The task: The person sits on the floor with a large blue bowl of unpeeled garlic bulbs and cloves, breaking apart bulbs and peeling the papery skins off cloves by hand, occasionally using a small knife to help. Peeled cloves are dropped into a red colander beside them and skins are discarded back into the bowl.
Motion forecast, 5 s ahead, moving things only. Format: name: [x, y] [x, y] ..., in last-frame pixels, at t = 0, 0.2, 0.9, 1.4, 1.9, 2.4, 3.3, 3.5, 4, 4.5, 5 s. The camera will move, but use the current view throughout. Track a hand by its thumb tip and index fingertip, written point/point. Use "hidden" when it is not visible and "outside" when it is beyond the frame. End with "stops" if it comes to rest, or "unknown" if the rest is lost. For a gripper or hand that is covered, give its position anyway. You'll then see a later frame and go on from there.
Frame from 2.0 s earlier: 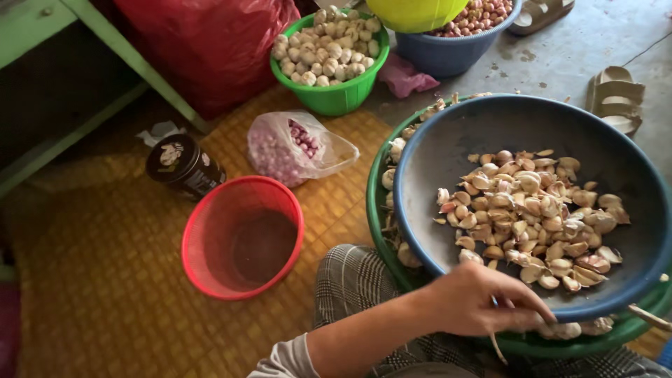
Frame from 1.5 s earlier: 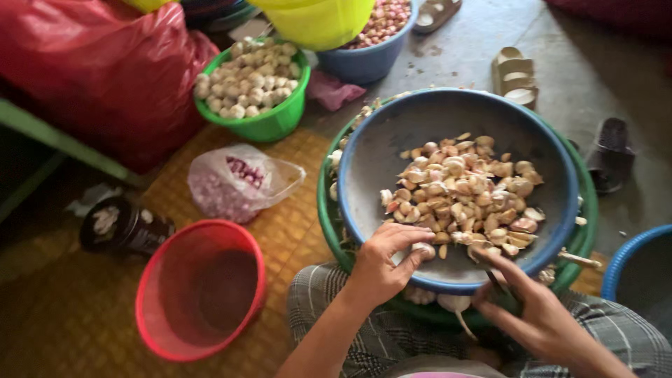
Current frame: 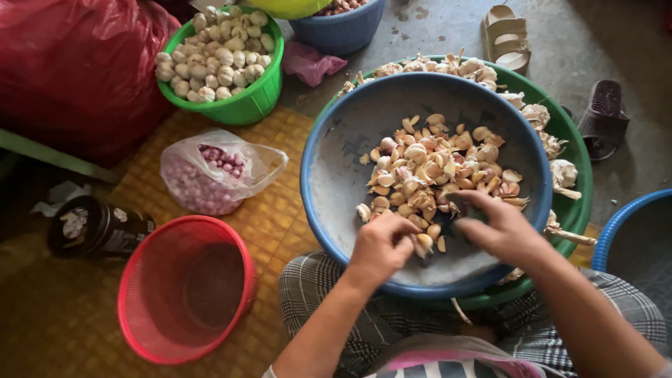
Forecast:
small green-handled knife: [458, 212] [462, 213] [475, 217] [462, 209] [435, 218] [436, 220] [440, 232] [445, 222] [438, 239] [438, 236] [444, 225]
garlic clove with whitish skin: [422, 244] [408, 236] [416, 220] [412, 204] [412, 208] [421, 218] [423, 217] [425, 230] [415, 219] [412, 219] [422, 223]
left hand: [413, 240]/[415, 233] [406, 239]/[408, 232] [416, 220]/[418, 211] [406, 211]/[406, 202] [410, 215]/[406, 205] [422, 224]/[418, 216] [426, 224]/[427, 216] [423, 234]/[430, 219] [411, 228]/[405, 213] [412, 227]/[407, 207] [417, 230]/[417, 212]
right hand: [453, 229]/[446, 198] [434, 209]/[427, 188] [476, 201]/[455, 197] [454, 219]/[448, 201] [436, 228]/[430, 198] [436, 225]/[431, 207] [441, 220]/[433, 219] [448, 207]/[439, 209] [438, 247]/[432, 219] [439, 244]/[431, 219] [446, 227]/[438, 210]

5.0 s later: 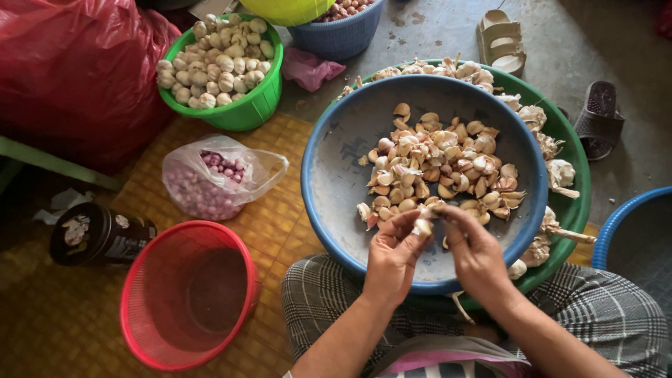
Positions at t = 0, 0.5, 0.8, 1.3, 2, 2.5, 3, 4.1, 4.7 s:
small green-handled knife: [444, 227] [440, 243] [440, 235] [449, 254] [447, 248] [440, 240] [439, 238] [449, 245] [449, 242]
left hand: [418, 232]/[417, 213] [417, 231]/[413, 213] [420, 232]/[417, 216] [421, 237]/[415, 220] [428, 243]/[422, 230] [414, 232]/[408, 220] stops
right hand: [447, 228]/[438, 211] [443, 246]/[436, 219] [441, 241]/[436, 220] [451, 237]/[434, 223] [451, 233]/[434, 225] [439, 241]/[430, 219] [443, 236]/[431, 219] stops

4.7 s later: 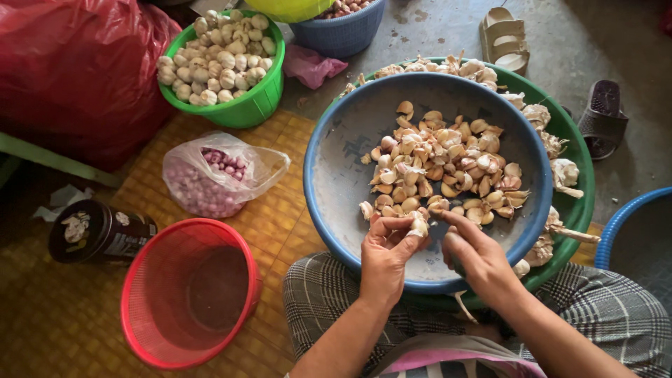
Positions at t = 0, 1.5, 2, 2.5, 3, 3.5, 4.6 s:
small green-handled knife: [452, 242] [442, 240] [442, 234] [454, 229] [462, 242] [455, 234] [442, 219]
garlic clove with whitish skin: [419, 226] [416, 226] [421, 232] [426, 228] [422, 231] [416, 230] [402, 227]
left hand: [416, 234]/[412, 223] [410, 230]/[406, 223] [415, 237]/[411, 226] [418, 234]/[423, 219] [422, 240]/[419, 221] [417, 236]/[407, 228] [401, 229]/[402, 219]
right hand: [448, 238]/[437, 216] [445, 247]/[436, 222] [443, 237]/[436, 219] [452, 229]/[441, 210] [456, 232]/[442, 219] [448, 237]/[439, 217] [433, 235]/[425, 204]

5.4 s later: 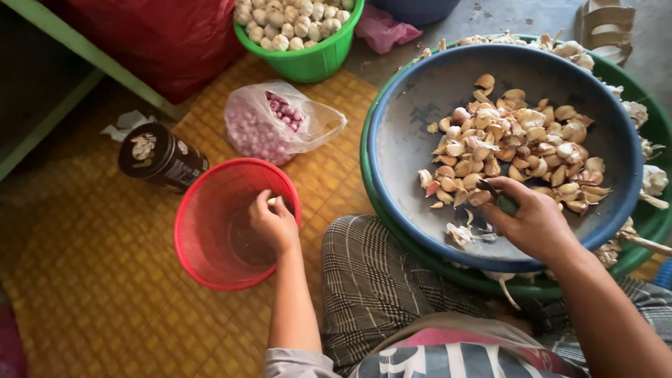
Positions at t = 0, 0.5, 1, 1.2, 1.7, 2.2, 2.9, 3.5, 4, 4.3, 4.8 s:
red plastic colander: [237, 224] [280, 193] stops
small green-handled knife: [500, 198] [478, 198] [514, 188] [491, 192] [511, 199] [512, 194] [495, 220] [488, 218] [491, 228] [510, 221] [482, 222]
garlic clove with whitish skin: [273, 201] [307, 191] stops
small slender garlic clove: hidden hidden hidden hidden hidden [478, 205] [469, 201] stops
left hand: [284, 184]/[273, 179] [355, 187]/[342, 169] [434, 214]/[437, 210] [430, 194]/[444, 188] [460, 205]/[462, 202] [480, 207]/[479, 201] [467, 205]/[464, 198] [469, 207]/[464, 200] [466, 209]/[471, 196] [463, 207]/[464, 192] [466, 210]/[465, 194]
right hand: [484, 209]/[486, 186] [466, 203]/[475, 187] [493, 201]/[484, 182] [485, 195]/[471, 168] [489, 209]/[494, 189] [489, 203]/[486, 199] [499, 217]/[484, 201] [491, 217]/[481, 201] [498, 214]/[481, 204] [513, 208]/[501, 197] [485, 226]/[478, 206]

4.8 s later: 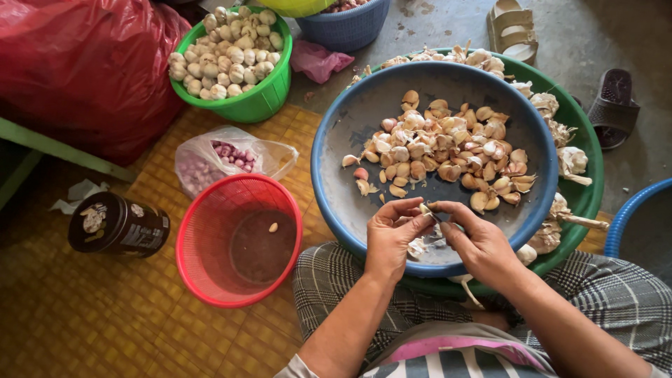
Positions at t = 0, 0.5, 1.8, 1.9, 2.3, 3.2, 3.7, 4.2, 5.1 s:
small green-handled knife: [441, 225] [441, 223] [455, 211] [454, 213] [471, 203] [449, 202] [456, 201] [460, 214] [479, 209]
small slender garlic clove: [424, 209] [423, 208] [432, 220] [432, 218] [438, 218] [291, 221] [295, 228] stops
left hand: [424, 216]/[420, 201] [423, 215]/[418, 201] [427, 221]/[427, 215] [429, 222]/[426, 216] [427, 219]/[423, 217] [310, 219]/[300, 208] [415, 218]/[410, 213] [422, 215]/[414, 206] [419, 214]/[418, 206]
right hand: [444, 228]/[434, 210] [442, 226]/[433, 206] [440, 216]/[446, 184] [441, 217]/[446, 185] [451, 218]/[453, 187] [442, 212]/[435, 188] [446, 212]/[443, 193] [459, 196]/[437, 194] [496, 184]/[461, 175]

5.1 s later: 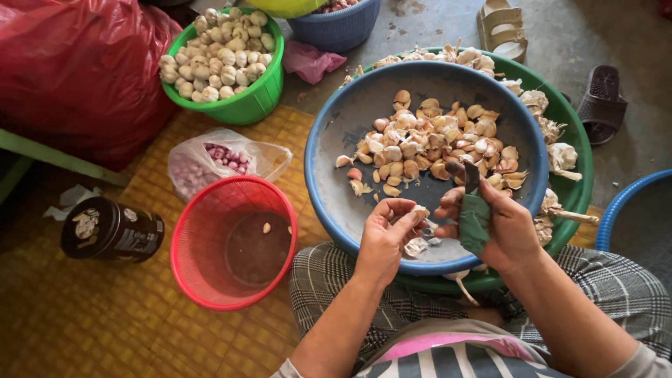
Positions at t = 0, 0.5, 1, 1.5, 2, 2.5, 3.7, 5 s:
small green-handled knife: [472, 207] [456, 215] [439, 218] [439, 220] [444, 219] [449, 207] [441, 221] [442, 219]
plump tan garlic clove: [419, 213] [423, 210] [420, 212] [422, 217] [434, 223] [431, 225] [420, 217] [415, 214]
left hand: [414, 213]/[412, 205] [418, 213]/[414, 206] [416, 216]/[412, 210] [421, 220]/[416, 217] [428, 224]/[431, 217] [432, 229]/[438, 216] [416, 220]/[419, 215] [411, 219]/[409, 203]
right hand: [489, 181]/[454, 173] [457, 209]/[441, 190] [436, 225]/[431, 198] [436, 226]/[430, 205] [445, 217]/[436, 214] [453, 194]/[445, 200] [441, 225]/[433, 208] [446, 229]/[434, 207]

